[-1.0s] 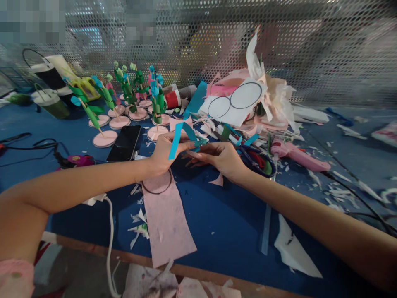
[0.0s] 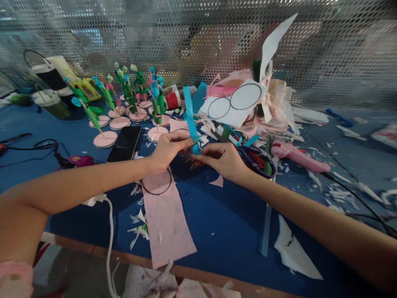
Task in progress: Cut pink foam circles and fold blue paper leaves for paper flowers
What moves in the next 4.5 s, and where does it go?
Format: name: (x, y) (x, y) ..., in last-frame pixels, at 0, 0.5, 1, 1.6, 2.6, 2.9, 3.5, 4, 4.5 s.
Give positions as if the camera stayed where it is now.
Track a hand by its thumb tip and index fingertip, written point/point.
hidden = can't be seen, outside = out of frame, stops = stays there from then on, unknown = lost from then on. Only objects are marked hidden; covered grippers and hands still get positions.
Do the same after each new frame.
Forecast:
blue paper strip: (192, 128) (199, 131) (199, 133) (196, 132) (206, 138) (200, 135) (197, 153) (195, 139) (197, 138)
left hand: (202, 140)/(195, 143) (206, 149)/(201, 146) (204, 148)/(201, 144) (202, 144)/(198, 141) (207, 154)/(206, 146) (203, 147)/(201, 142) (203, 148)/(198, 146) stops
right hand: (192, 158)/(199, 162) (203, 150)/(204, 156) (193, 154)/(202, 158) (191, 157)/(199, 161) (201, 152)/(207, 158) (191, 160)/(191, 156) (191, 163)/(198, 166) (191, 161)/(197, 168) (204, 153)/(198, 159)

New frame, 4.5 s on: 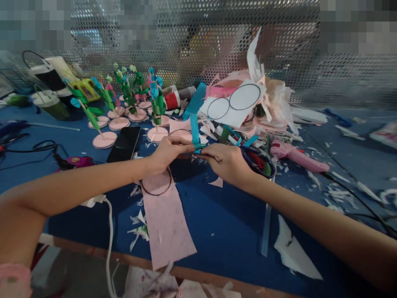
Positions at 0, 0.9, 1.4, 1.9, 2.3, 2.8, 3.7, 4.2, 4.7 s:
blue paper strip: (196, 138) (195, 139) (196, 143) (202, 145) (196, 141) (196, 140) (197, 144) (196, 146) (201, 150)
left hand: (203, 149)/(194, 147) (201, 144)/(195, 142) (202, 146)/(197, 145) (205, 153)/(203, 148) (203, 148)/(197, 143) (200, 144)/(195, 142) (203, 145)/(192, 147) (200, 143)/(192, 145) (206, 155)/(200, 151)
right hand: (204, 153)/(197, 160) (191, 157)/(201, 161) (191, 160)/(202, 165) (195, 155)/(203, 158) (191, 162)/(193, 156) (194, 154)/(198, 156) (192, 158)/(195, 161) (192, 159)/(199, 164) (204, 153)/(208, 161)

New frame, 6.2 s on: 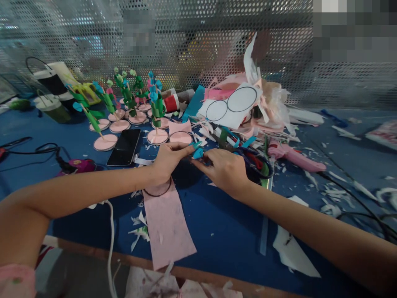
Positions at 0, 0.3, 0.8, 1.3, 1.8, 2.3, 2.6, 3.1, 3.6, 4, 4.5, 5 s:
blue paper strip: (198, 154) (197, 154) (198, 153) (198, 153) (198, 153) (199, 153) (200, 152) (210, 161) (205, 156) (202, 154) (200, 155) (199, 157)
left hand: (198, 146)/(195, 149) (198, 148)/(195, 149) (199, 149)/(194, 149) (201, 147)/(197, 148) (199, 147)/(194, 149) (201, 149)/(195, 151) (200, 148)/(194, 150) (205, 166)/(209, 159) (203, 159)/(198, 155) (200, 154)/(213, 151) (202, 152)/(211, 151) (201, 153)/(210, 157)
right hand: (191, 159)/(204, 163) (191, 158)/(202, 162) (193, 158)/(202, 163) (191, 157)/(203, 168) (192, 158)/(200, 166) (190, 160)/(201, 167) (191, 160)/(197, 164) (194, 165)/(199, 168) (192, 166)/(192, 161) (195, 159)/(197, 155) (202, 148)/(200, 156) (194, 167)/(198, 167)

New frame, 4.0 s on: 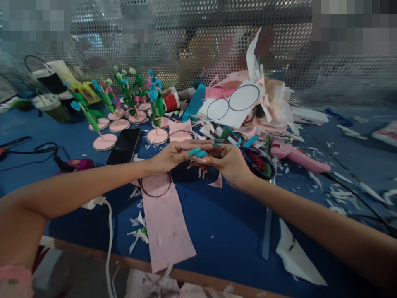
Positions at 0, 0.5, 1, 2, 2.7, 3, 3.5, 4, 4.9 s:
left hand: (200, 155)/(214, 151) (202, 152)/(212, 151) (201, 153)/(211, 158) (203, 155)/(210, 149) (206, 162)/(209, 154) (203, 157)/(206, 146) (203, 159)/(206, 152) (197, 149)/(190, 159) (196, 155)/(190, 163)
right hand: (195, 159)/(196, 155) (202, 148)/(200, 156) (194, 168)/(198, 167) (215, 146)/(202, 163) (201, 152)/(202, 163) (213, 145)/(204, 160) (201, 148)/(203, 161) (200, 151)/(206, 165) (199, 152)/(208, 166)

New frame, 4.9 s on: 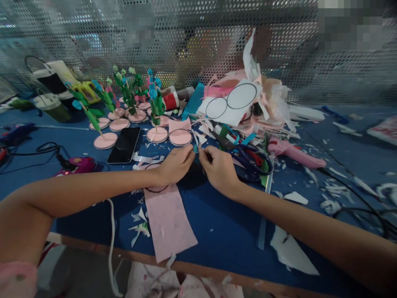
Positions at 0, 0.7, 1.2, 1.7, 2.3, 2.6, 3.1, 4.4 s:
blue paper strip: (197, 150) (195, 159) (196, 159) (199, 158) (199, 160) (199, 159) (201, 154) (201, 153)
left hand: (195, 151)/(190, 159) (199, 148)/(190, 159) (202, 148)/(188, 162) (202, 150)/(189, 163) (205, 151)/(188, 165) (205, 152)/(189, 164) (203, 148)/(192, 162) (198, 150)/(193, 156)
right hand: (198, 149)/(207, 162) (193, 161)/(201, 161) (192, 167)/(197, 159) (194, 166)/(201, 163) (191, 170)/(199, 161) (193, 166)/(200, 161) (202, 143)/(207, 160) (199, 142)/(207, 160)

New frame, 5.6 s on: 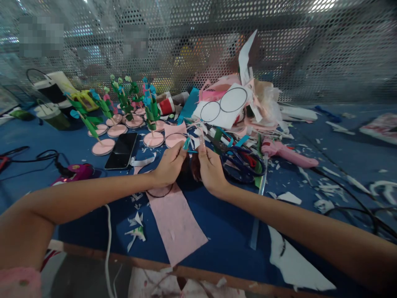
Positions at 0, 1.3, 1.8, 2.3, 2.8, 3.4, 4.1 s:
right hand: (199, 141)/(199, 160) (194, 145)/(195, 162) (195, 145)/(195, 162) (194, 145)/(195, 163) (194, 149)/(197, 168) (189, 149)/(196, 163) (191, 147)/(195, 163)

